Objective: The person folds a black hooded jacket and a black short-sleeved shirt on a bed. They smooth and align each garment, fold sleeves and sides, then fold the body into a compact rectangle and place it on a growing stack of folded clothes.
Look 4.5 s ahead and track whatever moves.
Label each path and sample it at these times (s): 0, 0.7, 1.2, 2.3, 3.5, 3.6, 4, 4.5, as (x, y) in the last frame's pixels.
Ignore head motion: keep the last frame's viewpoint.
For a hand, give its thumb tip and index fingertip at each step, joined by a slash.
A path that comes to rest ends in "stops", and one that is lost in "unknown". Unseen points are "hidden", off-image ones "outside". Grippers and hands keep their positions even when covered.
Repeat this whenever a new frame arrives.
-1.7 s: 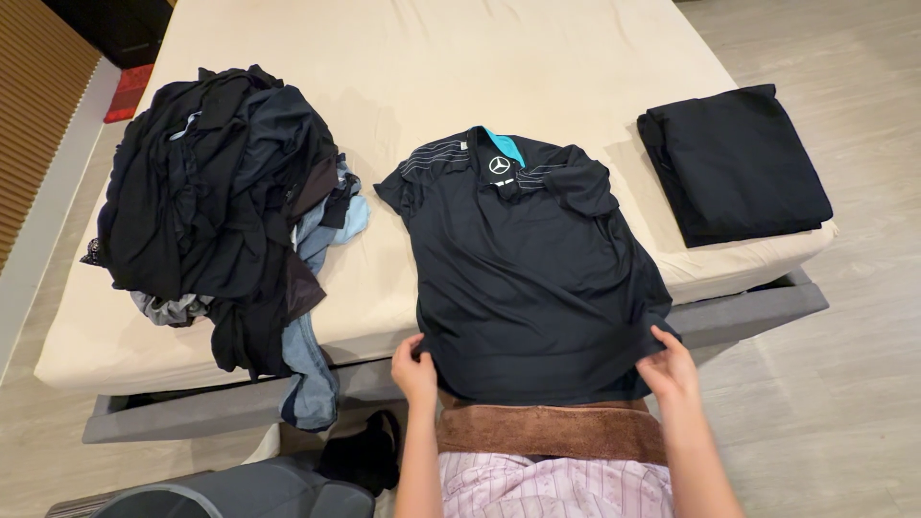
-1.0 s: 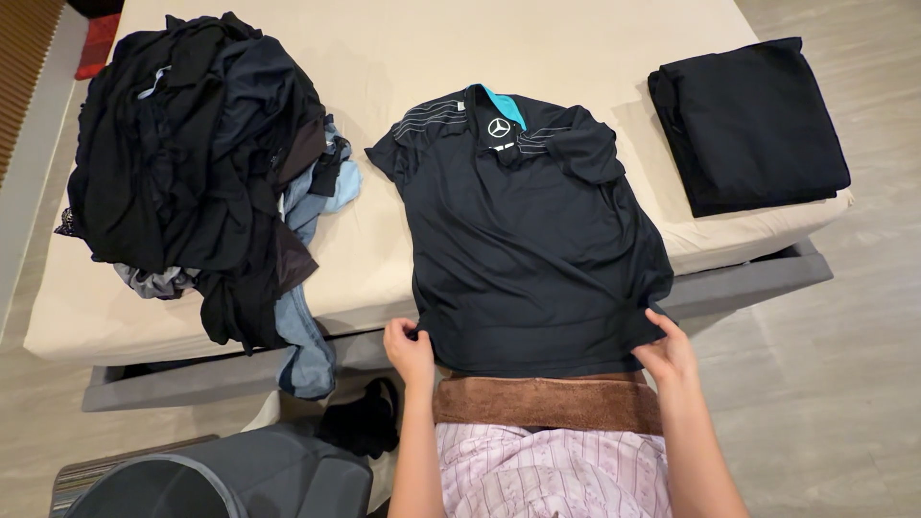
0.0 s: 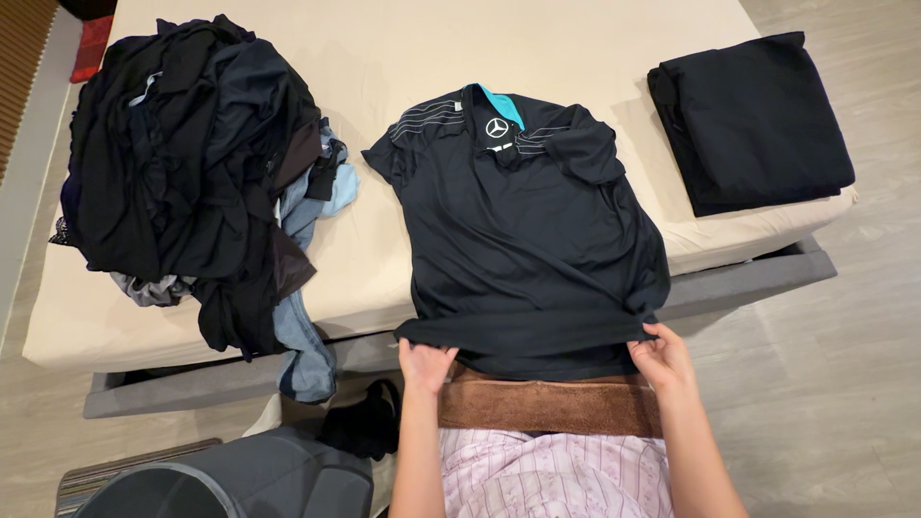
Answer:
black Petronas T-shirt: (524, 242) (526, 237) (526, 235) (531, 242) (540, 216) (544, 216) (549, 234) (542, 242)
left hand: (402, 331)/(434, 318) (439, 333)/(451, 315) (435, 301)/(450, 283) (468, 275)/(482, 257) (507, 267)/(530, 256) (518, 240)/(541, 228) (474, 198)/(494, 182) (416, 240)/(434, 225)
right hand: (647, 325)/(641, 316) (637, 331)/(629, 316) (606, 337)/(596, 320) (604, 297)/(580, 268) (573, 157)/(570, 142) (570, 155)/(571, 136) (582, 210)/(587, 181) (638, 169)/(644, 149)

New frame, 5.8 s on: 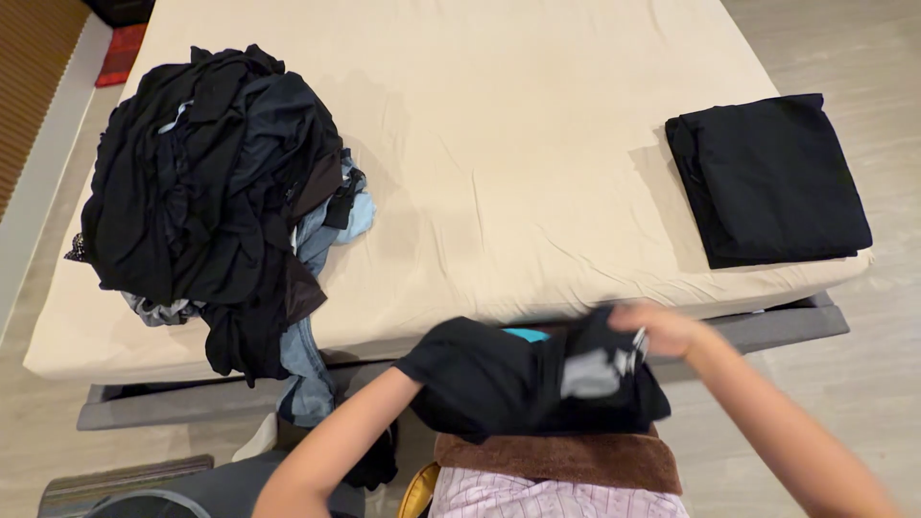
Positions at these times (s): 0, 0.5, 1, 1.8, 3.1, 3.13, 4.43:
black Petronas T-shirt: (530, 377) (556, 316) (520, 262) (531, 228) (534, 245) (534, 245) (543, 309)
left hand: (486, 351)/(486, 348) (263, 322)/(278, 304) (304, 110)/(305, 102) (427, 329)/(427, 294) (361, 343)/(375, 337) (357, 343)/(373, 339) (291, 373)/(278, 365)
right hand: (612, 318)/(597, 320) (867, 229)/(855, 227) (826, 81)/(793, 76) (592, 344)/(603, 317) (679, 336)/(687, 332) (683, 338)/(691, 333) (862, 373)/(889, 388)

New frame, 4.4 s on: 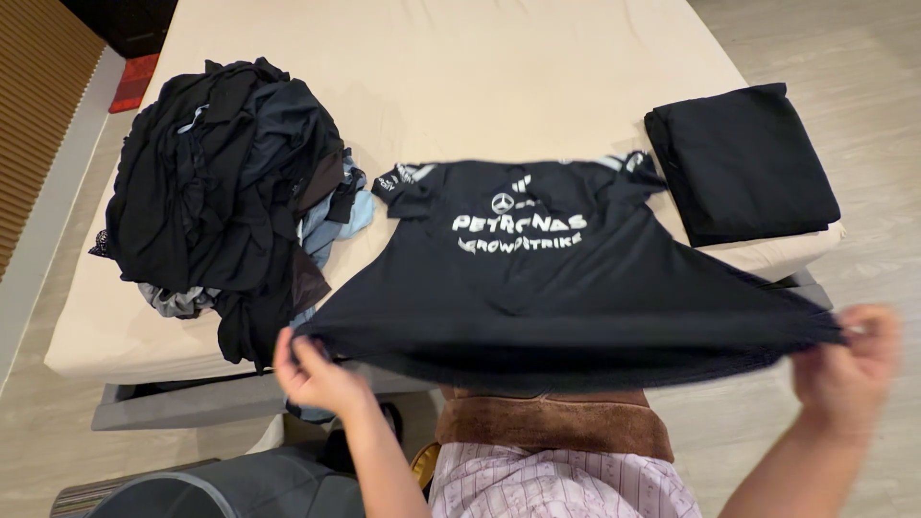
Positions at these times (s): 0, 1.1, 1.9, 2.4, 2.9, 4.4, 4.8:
black Petronas T-shirt: (530, 273) (531, 38) (517, 230) (515, 226) (517, 234) (473, 220) (470, 211)
left hand: (299, 341)/(286, 334) (137, 45)/(111, 12) (386, 311)/(386, 306) (405, 323)/(397, 316) (492, 334)/(465, 306) (333, 350)/(323, 356) (360, 339)/(353, 327)

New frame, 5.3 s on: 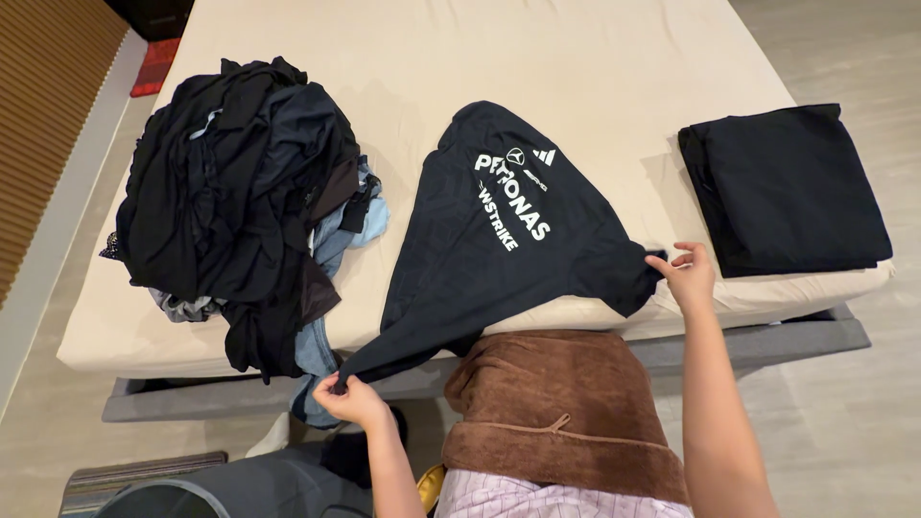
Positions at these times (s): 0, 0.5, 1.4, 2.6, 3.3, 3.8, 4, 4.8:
black Petronas T-shirt: (497, 237) (493, 241) (491, 244) (497, 255) (495, 251) (495, 255) (501, 261) (509, 271)
left hand: (350, 379)/(336, 378) (361, 382)/(349, 388) (373, 390)/(367, 383) (344, 400)/(341, 397) (358, 403)/(345, 408) (347, 402)/(340, 397) (341, 403)/(332, 395) (414, 363)/(435, 356)
right hand: (649, 260)/(675, 253) (615, 304)/(628, 308) (575, 332)/(583, 330) (690, 317)/(693, 331) (634, 276)/(661, 271) (633, 295)/(628, 301) (649, 303)/(656, 309) (659, 296)/(634, 296)

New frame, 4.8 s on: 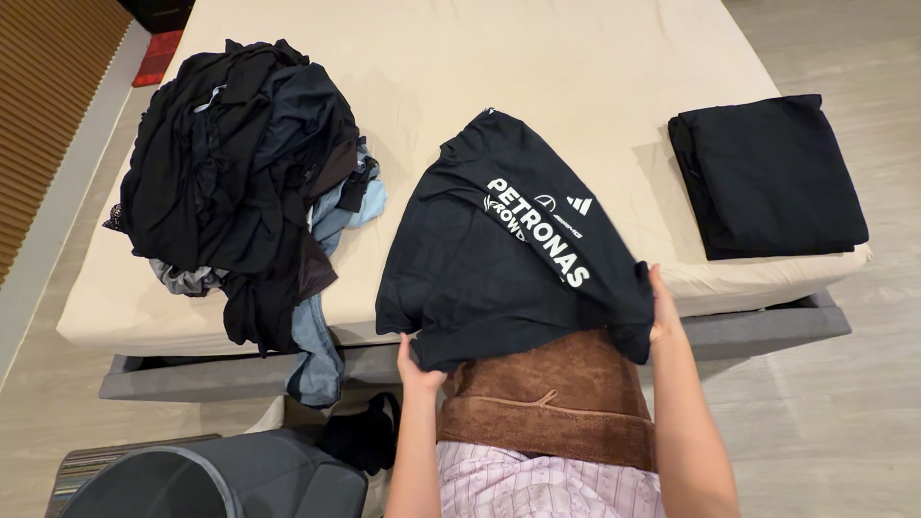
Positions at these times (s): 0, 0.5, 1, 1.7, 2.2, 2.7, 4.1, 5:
black Petronas T-shirt: (504, 248) (492, 222) (503, 43) (547, 159) (549, 161) (544, 192) outside (514, 153)
left hand: (410, 335)/(431, 330) (422, 219)/(427, 218) outside (434, 192)/(438, 183) (435, 225)/(432, 237) (390, 256)/(392, 260) outside (377, 223)/(374, 234)
right hand: (646, 272)/(623, 274) (580, 193)/(571, 200) outside (628, 209)/(620, 212) (635, 243)/(634, 245) (710, 251)/(703, 247) outside (664, 219)/(667, 225)

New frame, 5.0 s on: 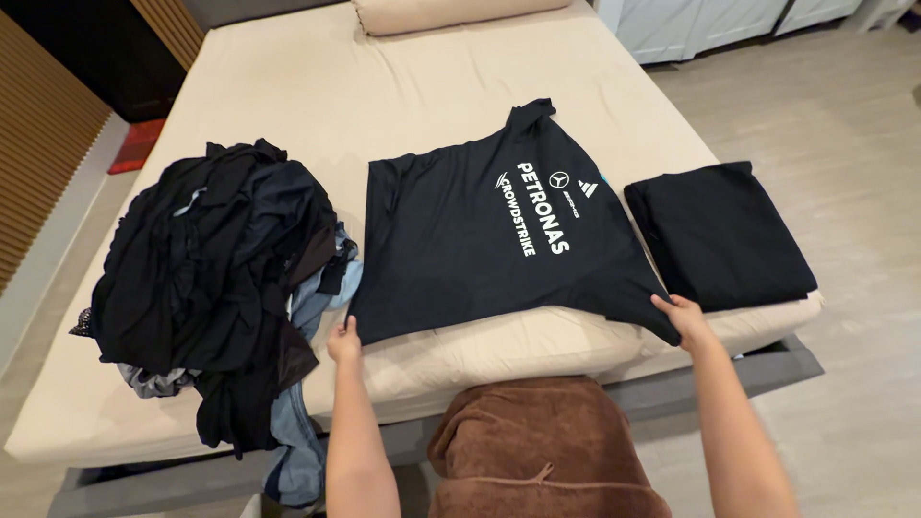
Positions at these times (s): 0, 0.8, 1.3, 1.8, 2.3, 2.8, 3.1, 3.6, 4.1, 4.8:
black Petronas T-shirt: (492, 233) (495, 278) (493, 264) (499, 275) (501, 271) (503, 268) (499, 269) (504, 260) stops
left hand: (354, 310)/(350, 321) (336, 379)/(338, 391) (575, 389)/(574, 383) (609, 376)/(600, 372) (592, 355)/(588, 351) (658, 378)/(652, 344) (638, 355)/(638, 339) (631, 348)/(628, 347) (572, 349)/(559, 354) (537, 357)/(535, 361)
right hand: (648, 293)/(650, 296) (651, 386)/(658, 383) (624, 387)/(646, 365) (648, 394)/(647, 393) (650, 334)/(658, 342) (616, 242)/(626, 232) (616, 231)/(624, 225) (641, 229)/(641, 205) (649, 310)/(672, 302) (667, 337)/(669, 349)

